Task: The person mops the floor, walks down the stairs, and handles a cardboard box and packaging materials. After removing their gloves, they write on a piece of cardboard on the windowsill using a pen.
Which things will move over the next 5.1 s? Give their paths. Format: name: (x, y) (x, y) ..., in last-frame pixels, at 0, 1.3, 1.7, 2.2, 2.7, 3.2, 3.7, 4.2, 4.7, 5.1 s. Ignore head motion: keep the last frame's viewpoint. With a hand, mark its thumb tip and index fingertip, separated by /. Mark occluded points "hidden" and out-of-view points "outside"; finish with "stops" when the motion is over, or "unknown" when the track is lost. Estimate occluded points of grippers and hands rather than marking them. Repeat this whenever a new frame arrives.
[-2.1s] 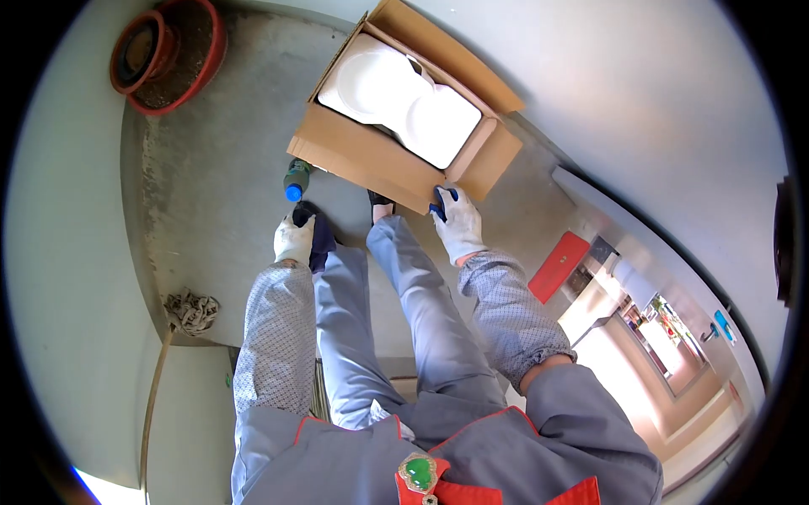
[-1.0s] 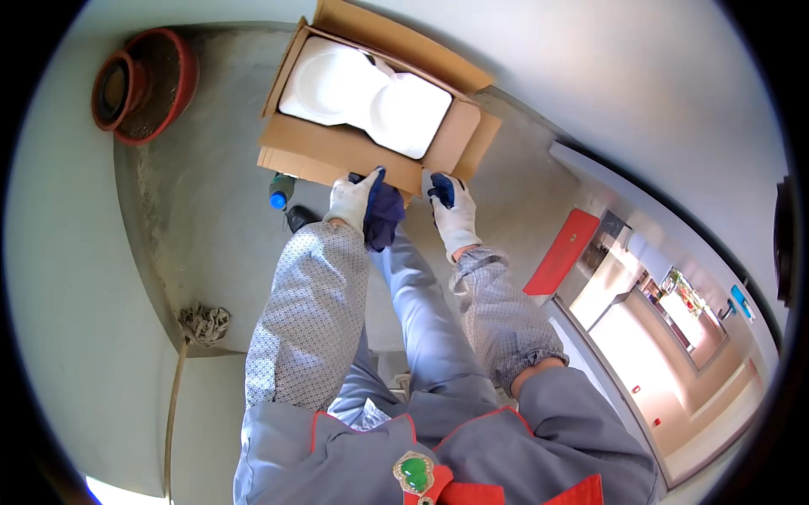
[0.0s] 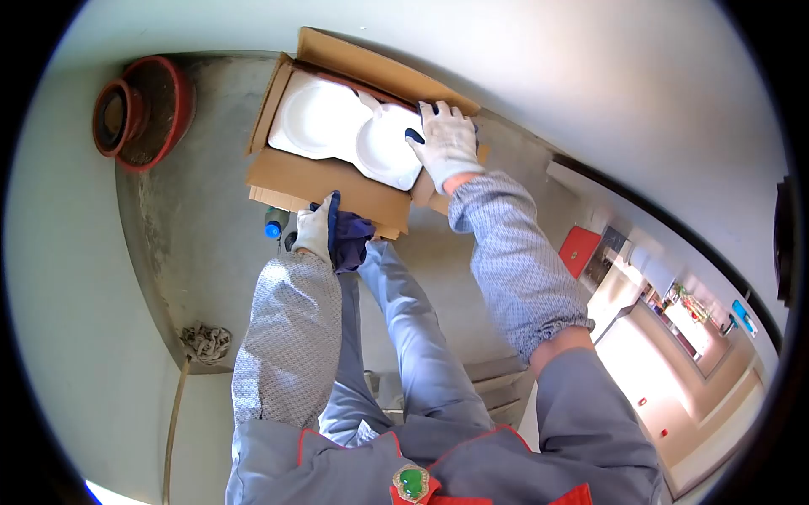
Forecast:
brown cardboard box: (354, 136) (358, 125) (360, 129) (371, 137) (365, 145) (351, 151) (374, 152) (373, 151) (335, 165) (339, 162)
orange and black box with white foam insert: (350, 129) (359, 110) (357, 114) (367, 121) (395, 144) (420, 147) (411, 148) (391, 140) (375, 161) (375, 161)
purple cloth: (350, 240) (339, 205) (354, 200) (359, 201) (369, 205) (366, 214) (369, 222) (357, 228) (292, 194) (314, 209)
left hand: (330, 211)/(331, 191) (324, 189)/(298, 185) (328, 185)/(316, 183) (333, 180)/(320, 185) (344, 185)/(328, 192) (343, 190)/(328, 193) (344, 200)/(340, 200) (335, 202)/(331, 201) (287, 178)/(259, 163) (295, 180)/(284, 171)
right hand: (412, 136)/(427, 108) (371, 180)/(388, 166) (366, 192)/(378, 187) (384, 213)/(400, 205) (421, 253)/(439, 244) (455, 282)/(467, 263) (416, 238)/(430, 226) (387, 207)/(398, 192) (295, 137)/(294, 120) (294, 114)/(308, 107)

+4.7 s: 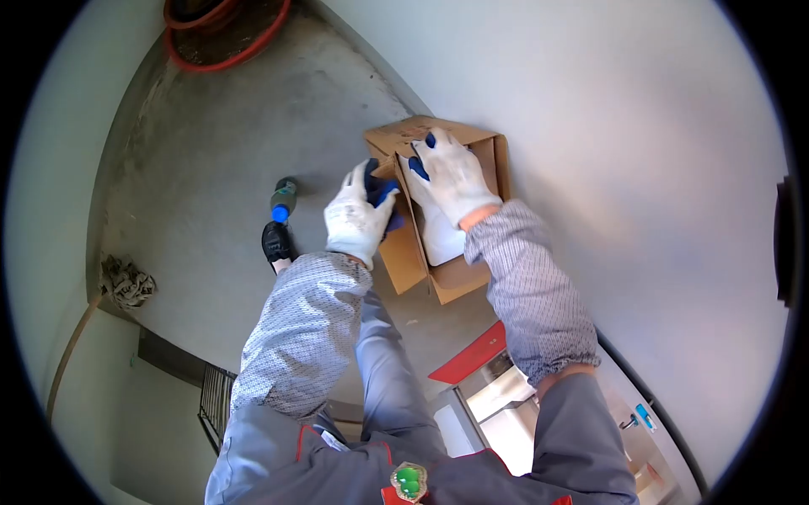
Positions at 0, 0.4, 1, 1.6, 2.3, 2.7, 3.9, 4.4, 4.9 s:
brown cardboard box: (440, 208) (432, 203) (433, 201) (439, 205) (435, 202) (436, 203) (436, 204) (443, 240) (443, 240)
purple cloth: (387, 208) (382, 228) (384, 170) (395, 165) (391, 162) (395, 172) (370, 167) (308, 486) hidden
small cardboard piece: hidden hidden hidden hidden hidden hidden (341, 130) (308, 409) (175, 466)
left hand: (392, 193)/(368, 161) (390, 197)/(373, 179) (392, 139)/(387, 116) (406, 140)/(409, 127) (405, 139)/(407, 138) (414, 142)/(405, 135) (330, 136)/(350, 148) (298, 433)/(298, 423) outside/(149, 503)
right hand: (420, 165)/(423, 150) (415, 140)/(423, 141) (423, 122)/(422, 123) (430, 137)/(426, 131) (421, 141)/(417, 131) (425, 151)/(423, 139) (423, 175)/(423, 148) (326, 430)/(319, 410) outside

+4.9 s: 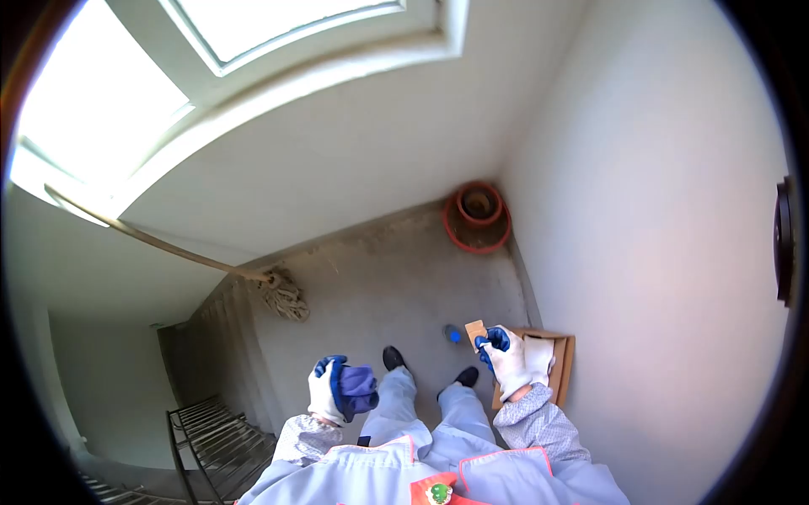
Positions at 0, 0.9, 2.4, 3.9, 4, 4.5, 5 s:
purple cloth: (358, 388) (163, 134) (194, 124) stops
small cardboard piece: (477, 333) (281, 81) stops
blue and white work glove: hidden hidden (158, 115) (133, 151) (126, 163) (155, 185) (282, 264)
left hand: (353, 373)/(347, 361) (140, 125)/(135, 118) (100, 161)/(127, 134) (113, 144)/(120, 157) (121, 144)/(127, 158) (134, 148)/(136, 154) (106, 191)/(109, 192)
right hand: (479, 340)/(482, 341) (277, 79)/(278, 84) (146, 116)/(144, 113) (145, 152)/(147, 156) (141, 177)/(146, 179) (158, 190)/(162, 178) (178, 203)/(179, 201)

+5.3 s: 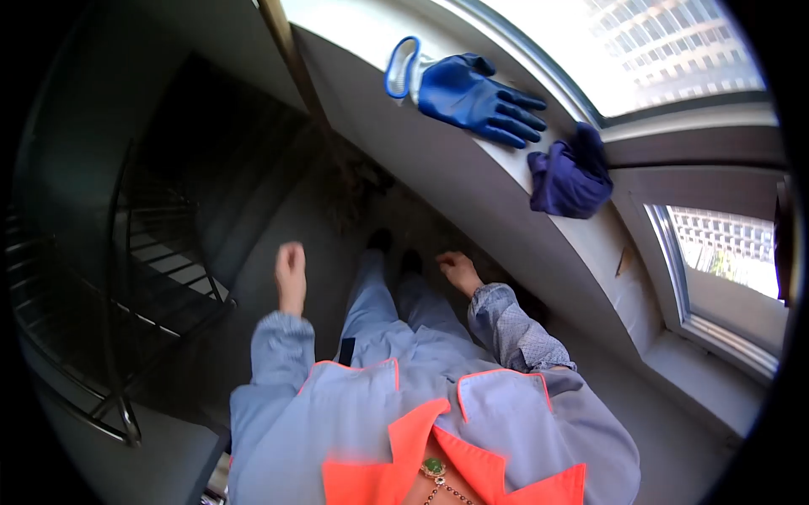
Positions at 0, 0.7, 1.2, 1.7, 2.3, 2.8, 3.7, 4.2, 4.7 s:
blue and white work glove: (370, 179) (370, 179) (376, 179) (358, 259) (470, 68) (482, 67) stops
left hand: (299, 255)/(301, 256) (368, 331)/(378, 335) (362, 329)/(371, 332) (345, 343)/(355, 344) (221, 404)/(255, 395) (230, 441)/(228, 431) (337, 475)/(330, 464) (435, 477)/(427, 465) (428, 483)/(431, 477)
right hand: (442, 265)/(439, 257) (375, 212)/(372, 205) (375, 197)/(374, 189) (369, 248)/(364, 239) (498, 128)/(488, 93) (236, 456)/(258, 443) (367, 492)/(366, 481) (463, 481)/(461, 473) (456, 474)/(466, 459)

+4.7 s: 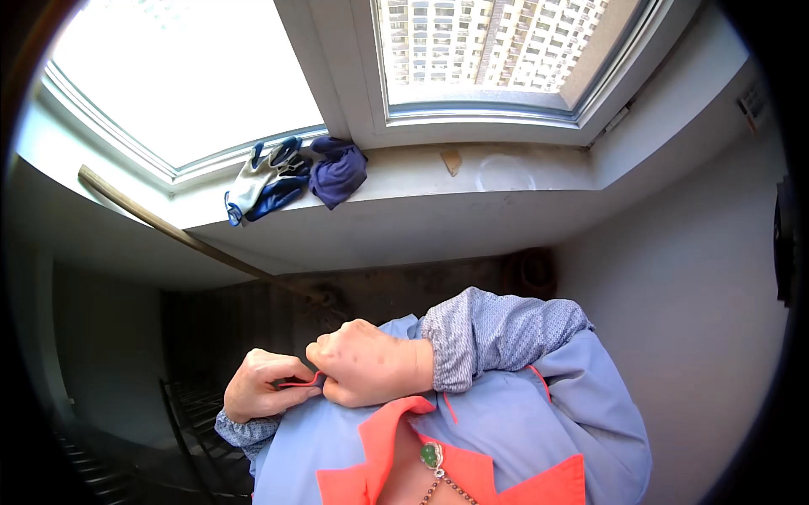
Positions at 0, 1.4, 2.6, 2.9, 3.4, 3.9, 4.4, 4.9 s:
small cardboard piece: (451, 160) (451, 160) (459, 176) (450, 166) (428, 178) (430, 175) (421, 173) (422, 176)
black pen: hidden (439, 256) (544, 204) (521, 192) (459, 163) (450, 160) (445, 154) (442, 158)
left hand: (317, 395)/(310, 385) (433, 273)/(428, 279) (455, 195)/(457, 176) (443, 172)/(438, 170) (419, 200)/(417, 197) (422, 191)/(423, 178) stops
right hand: (335, 380)/(338, 366) (432, 253)/(423, 240) (542, 194)/(540, 195) (509, 187)/(505, 177) (442, 167)/(444, 158) (437, 158)/(433, 148) (421, 156)/(424, 156) (425, 159)/(429, 162)

